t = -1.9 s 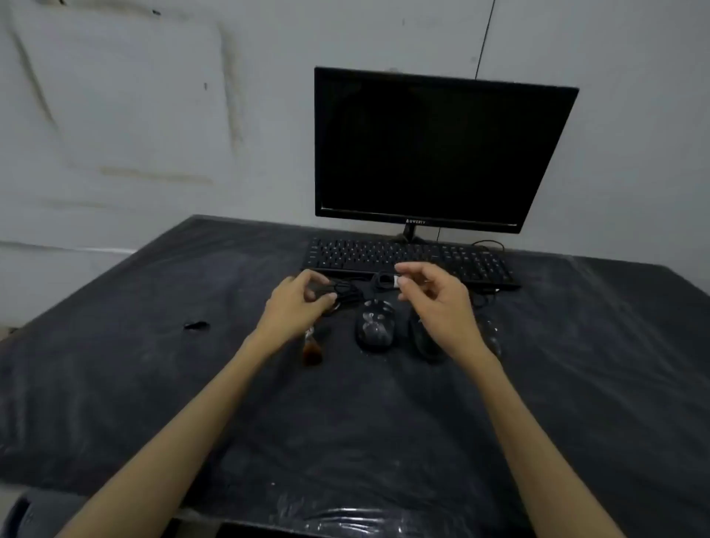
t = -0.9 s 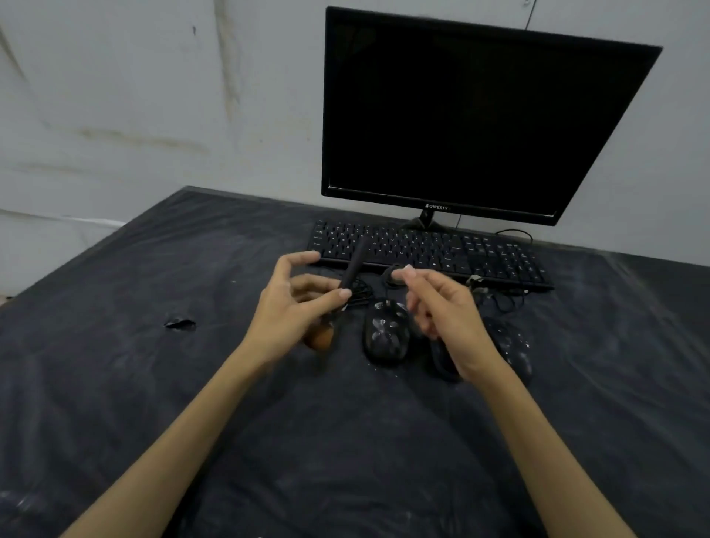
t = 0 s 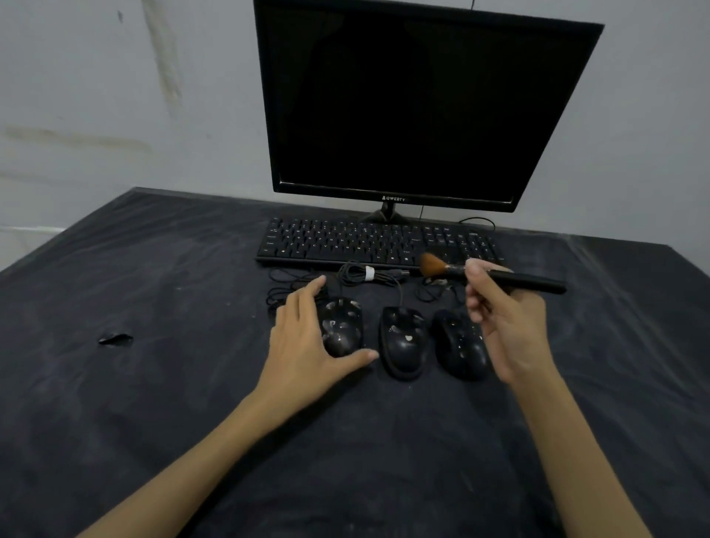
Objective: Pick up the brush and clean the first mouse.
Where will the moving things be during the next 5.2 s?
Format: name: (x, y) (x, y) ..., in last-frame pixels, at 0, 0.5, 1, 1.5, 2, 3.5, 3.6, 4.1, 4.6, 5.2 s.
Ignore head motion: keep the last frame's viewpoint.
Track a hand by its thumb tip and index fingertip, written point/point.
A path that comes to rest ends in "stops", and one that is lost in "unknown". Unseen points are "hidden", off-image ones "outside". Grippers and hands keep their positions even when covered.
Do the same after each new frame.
black-handled brush with orange bristles: (491, 277) (505, 283) (503, 285) (490, 294) (466, 305) (462, 310) (468, 308) (453, 315) (464, 337) (470, 341)
black mouse with white logo: (404, 342) (404, 342) (405, 342) (398, 363) stops
left hand: (380, 356)/(326, 275) (423, 378)/(396, 270) (417, 382)/(415, 271) (412, 410)/(416, 286) (410, 411)/(414, 284) (410, 416)/(415, 292) (410, 416)/(414, 292) (409, 414)/(410, 293) stops
right hand: (469, 267)/(465, 263) (488, 266)/(478, 285) (482, 269)/(476, 278) (455, 294)/(457, 297) (436, 309)/(440, 308) (437, 314)/(440, 314) (435, 310)/(436, 313) (428, 319)/(432, 322) (432, 350)/(430, 348) (439, 356)/(440, 356)

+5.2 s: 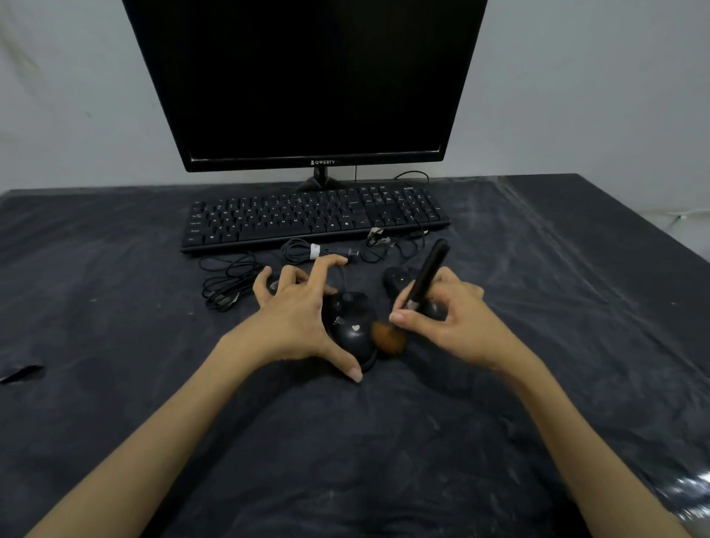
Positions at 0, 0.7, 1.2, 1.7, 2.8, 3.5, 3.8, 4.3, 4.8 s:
black-handled brush with orange bristles: (416, 293) (399, 274) (388, 267) (431, 255) (435, 268) (430, 262) (428, 269) (437, 295) (450, 287)
black mouse with white logo: (351, 328) (352, 328) (353, 326) (352, 326) (357, 327) (357, 327) (356, 327) (358, 329) (371, 335)
left hand: (370, 374)/(350, 256) (369, 375)/(351, 256) (369, 374)/(351, 254) (369, 375)/(351, 255) (366, 388)/(354, 262) (362, 390)/(360, 275) (362, 388)/(360, 276) (369, 380)/(347, 262) (377, 377)/(362, 261)
right hand: (390, 313)/(391, 313) (372, 284)/(375, 288) (365, 278)/(369, 281) (396, 270)/(400, 270) (400, 271)/(404, 269) (399, 264)/(402, 260) (395, 275)/(398, 275) (398, 301)/(402, 307) (421, 301)/(415, 303)

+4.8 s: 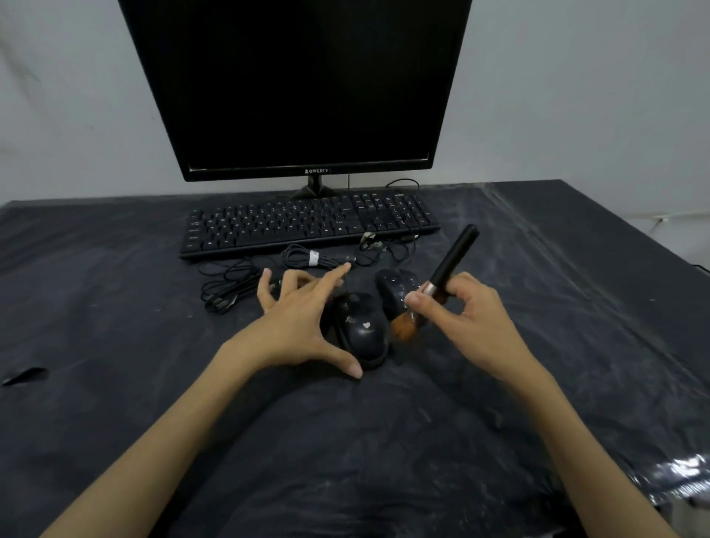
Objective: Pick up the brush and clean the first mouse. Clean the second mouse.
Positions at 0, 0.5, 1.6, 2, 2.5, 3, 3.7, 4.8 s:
black-handled brush with orange bristles: (436, 283) (335, 297) (295, 276) (300, 278) (313, 290) (305, 270) (309, 267) (308, 263)
black mouse with white logo: (362, 327) (361, 345) (361, 345) (361, 345) (353, 316) (358, 316) (358, 318) (362, 323)
left hand: (369, 371)/(355, 263) (344, 294)/(353, 281) (295, 270)/(306, 262) (299, 276)/(311, 266) (312, 289)/(323, 280) (304, 264)/(317, 256) (307, 261)/(320, 254) (307, 261)/(323, 252)
right hand: (409, 296)/(405, 300) (328, 330)/(349, 319) (379, 295)/(371, 285) (380, 297)/(372, 288) (340, 340)/(370, 276) (342, 344)/(376, 267) (339, 343)/(374, 269) (344, 349)/(381, 263)

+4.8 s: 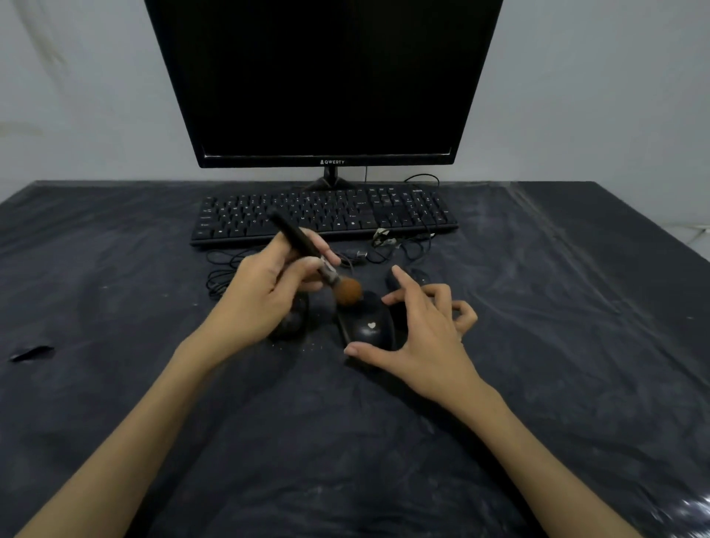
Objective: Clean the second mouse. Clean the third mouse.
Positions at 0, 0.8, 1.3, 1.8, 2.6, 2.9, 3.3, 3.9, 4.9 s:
black-handled brush with orange bristles: (314, 257) (284, 234) (317, 277) (361, 226) (332, 272) (330, 272) (343, 266) (323, 271) (323, 273)
black mouse with dusty smudges: (291, 318) (291, 318) (291, 318) (291, 318) (259, 298) stops
left hand: (313, 255)/(330, 247) (289, 231)/(296, 217) (329, 293)/(310, 243) (325, 316)/(245, 248) (285, 326)/(231, 249) (287, 330)/(228, 249) stops
right hand: (346, 350)/(392, 261) (354, 322)/(381, 264) (315, 245)/(306, 259) (362, 216)/(356, 217) (318, 267)/(330, 273) (315, 265)/(329, 275) (329, 257)/(339, 262) (306, 267)/(318, 271) (308, 270)/(316, 272)

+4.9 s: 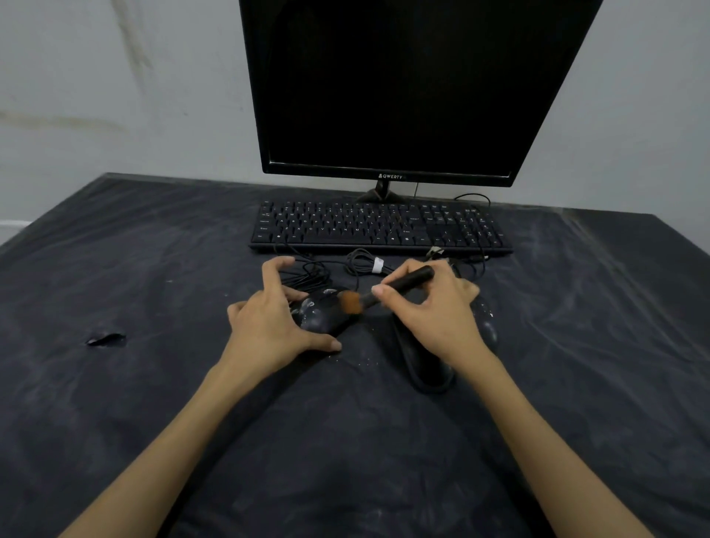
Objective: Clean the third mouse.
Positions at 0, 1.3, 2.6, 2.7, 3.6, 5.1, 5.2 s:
black-handled brush with orange bristles: (388, 289) (383, 277) (389, 272) (389, 272) (387, 273) (415, 256) (427, 251)
black mouse with dusty smudges: (327, 312) (328, 311) (332, 315) (332, 314) (335, 315) (337, 310) (343, 312)
left hand: (345, 344)/(296, 259) (346, 347)/(293, 254) (341, 358)/(302, 251) (340, 360)/(302, 251) (339, 362)/(308, 254) (367, 336)/(295, 248) (379, 342)/(308, 250)
right hand: (374, 285)/(381, 288) (366, 272)/(369, 271) (371, 263)/(372, 269) (377, 266)/(375, 267) (373, 267)/(374, 274) (404, 244)/(404, 252) (413, 238)/(413, 248)

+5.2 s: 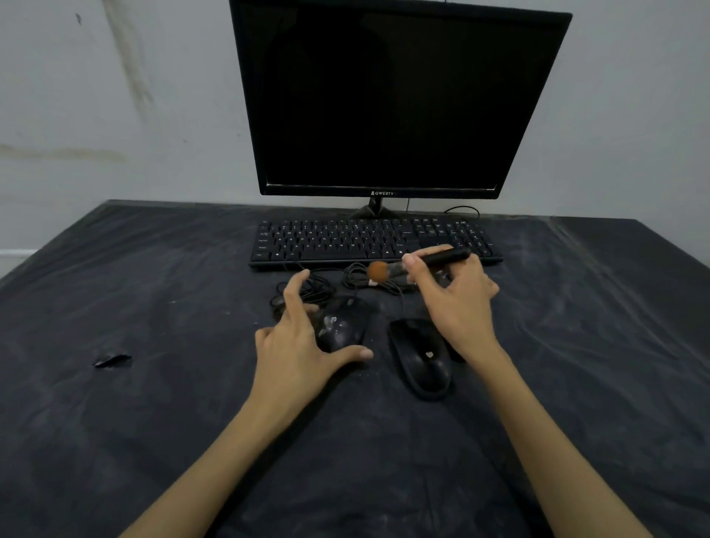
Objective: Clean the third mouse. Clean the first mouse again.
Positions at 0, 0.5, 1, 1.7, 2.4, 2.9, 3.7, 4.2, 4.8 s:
black-handled brush with orange bristles: (419, 263) (346, 308) (271, 275) (291, 273) (311, 308) (307, 296) (362, 320) (377, 282) (410, 275)
black mouse with dusty smudges: (343, 324) (349, 337) (345, 329) (351, 320) (351, 319) (353, 318) (351, 321) stops
left hand: (378, 351)/(307, 267) (326, 279)/(343, 269) (262, 251)/(264, 240) (277, 260)/(283, 252) (307, 284)/(317, 281) (303, 274)/(312, 274) (359, 308)/(359, 286) (358, 354)/(338, 274) (363, 350)/(336, 276)
right hand: (405, 251)/(405, 260) (324, 309)/(348, 317) (309, 359)/(381, 281) (333, 345)/(386, 265) (337, 343)/(386, 267) (338, 353)/(384, 269) (339, 325)/(344, 328) (361, 276)/(359, 285) (392, 270)/(392, 278)

